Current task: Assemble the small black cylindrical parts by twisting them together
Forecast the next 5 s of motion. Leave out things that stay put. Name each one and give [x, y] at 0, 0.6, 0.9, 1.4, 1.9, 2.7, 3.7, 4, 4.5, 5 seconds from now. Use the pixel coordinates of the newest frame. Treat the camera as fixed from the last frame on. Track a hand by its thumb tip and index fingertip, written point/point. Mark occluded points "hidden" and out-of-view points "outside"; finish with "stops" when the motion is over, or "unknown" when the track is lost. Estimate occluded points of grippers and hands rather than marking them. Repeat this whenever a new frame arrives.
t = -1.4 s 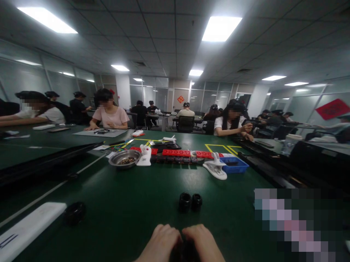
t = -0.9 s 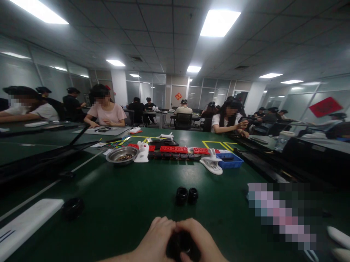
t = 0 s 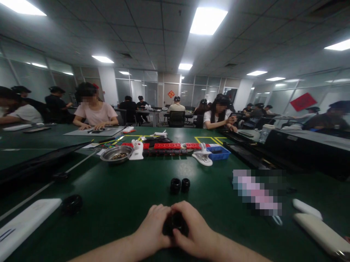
right hand: [177, 233]/[170, 213] [177, 236]/[171, 209] [173, 236]/[173, 204] [179, 231]/[173, 208] [178, 230]/[172, 207] [175, 235]/[173, 206] [175, 233]/[174, 207] [179, 236]/[172, 209] [176, 232]/[172, 211] [178, 232]/[172, 213]

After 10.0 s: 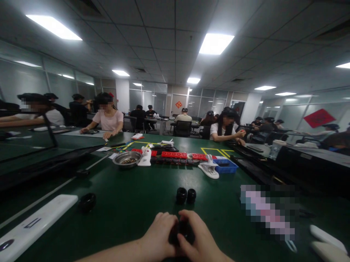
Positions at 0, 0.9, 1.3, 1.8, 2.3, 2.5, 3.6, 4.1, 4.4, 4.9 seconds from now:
right hand: [186, 238]/[180, 215] [185, 239]/[179, 220] [185, 239]/[180, 218] [186, 240]/[179, 221] [187, 237]/[181, 218] [189, 234]/[183, 214] [186, 240]/[180, 218] [189, 242]/[180, 218] [186, 239]/[180, 222] [187, 240]/[180, 222]

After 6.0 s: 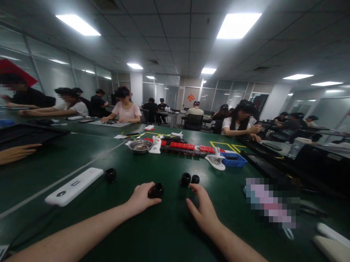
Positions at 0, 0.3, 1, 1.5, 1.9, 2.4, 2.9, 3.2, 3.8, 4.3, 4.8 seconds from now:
black cylindrical part: [156, 191] [171, 210] [176, 214] stops
left hand: [161, 200]/[156, 192] [174, 225]/[171, 208] [177, 230]/[177, 211] stops
right hand: [189, 200]/[189, 186] [179, 215]/[181, 192] [180, 223]/[173, 200] [179, 222]/[175, 198] [179, 220]/[176, 198] [178, 217]/[178, 198] [176, 220]/[178, 198] [180, 223]/[175, 199] [177, 222]/[176, 199] [178, 221]/[176, 196] [180, 223]/[175, 197]

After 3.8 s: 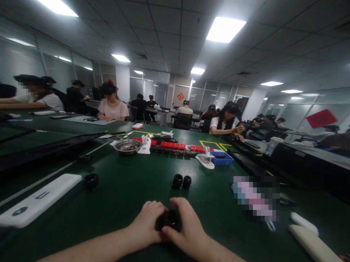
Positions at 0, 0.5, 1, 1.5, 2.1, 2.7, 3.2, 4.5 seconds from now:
left hand: [171, 237]/[169, 219] [170, 239]/[168, 219] [170, 237]/[170, 217] [169, 237]/[170, 217] [167, 233]/[169, 220] [166, 232]/[168, 219] [165, 232]/[169, 220] [168, 233]/[169, 221]
right hand: [170, 228]/[169, 203] [171, 227]/[170, 200] [174, 229]/[168, 201] [166, 236]/[167, 203] [167, 232]/[170, 202] [171, 231]/[168, 206] [169, 230]/[168, 205] [167, 231]/[170, 204]

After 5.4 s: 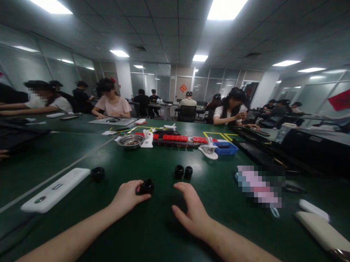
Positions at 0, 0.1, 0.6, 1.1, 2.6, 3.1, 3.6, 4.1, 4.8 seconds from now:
black cylindrical part: [146, 188] [136, 182] [113, 180] stops
black cylindrical part: [179, 172] [179, 172] [179, 172] [179, 172] [179, 208] stops
left hand: [150, 195]/[146, 189] [140, 189]/[134, 185] [119, 184]/[109, 182] [173, 192]/[169, 178] [185, 228]/[180, 202] [183, 226]/[181, 200] [184, 228]/[180, 203] [183, 223]/[178, 204] [183, 223]/[181, 200]
right hand: [178, 207]/[174, 187] [177, 206]/[174, 187] [176, 205]/[173, 191] [180, 202]/[175, 191] [182, 217]/[172, 193] [182, 219]/[170, 195] [180, 217]/[176, 195] [179, 213]/[178, 193] [181, 214]/[174, 192]

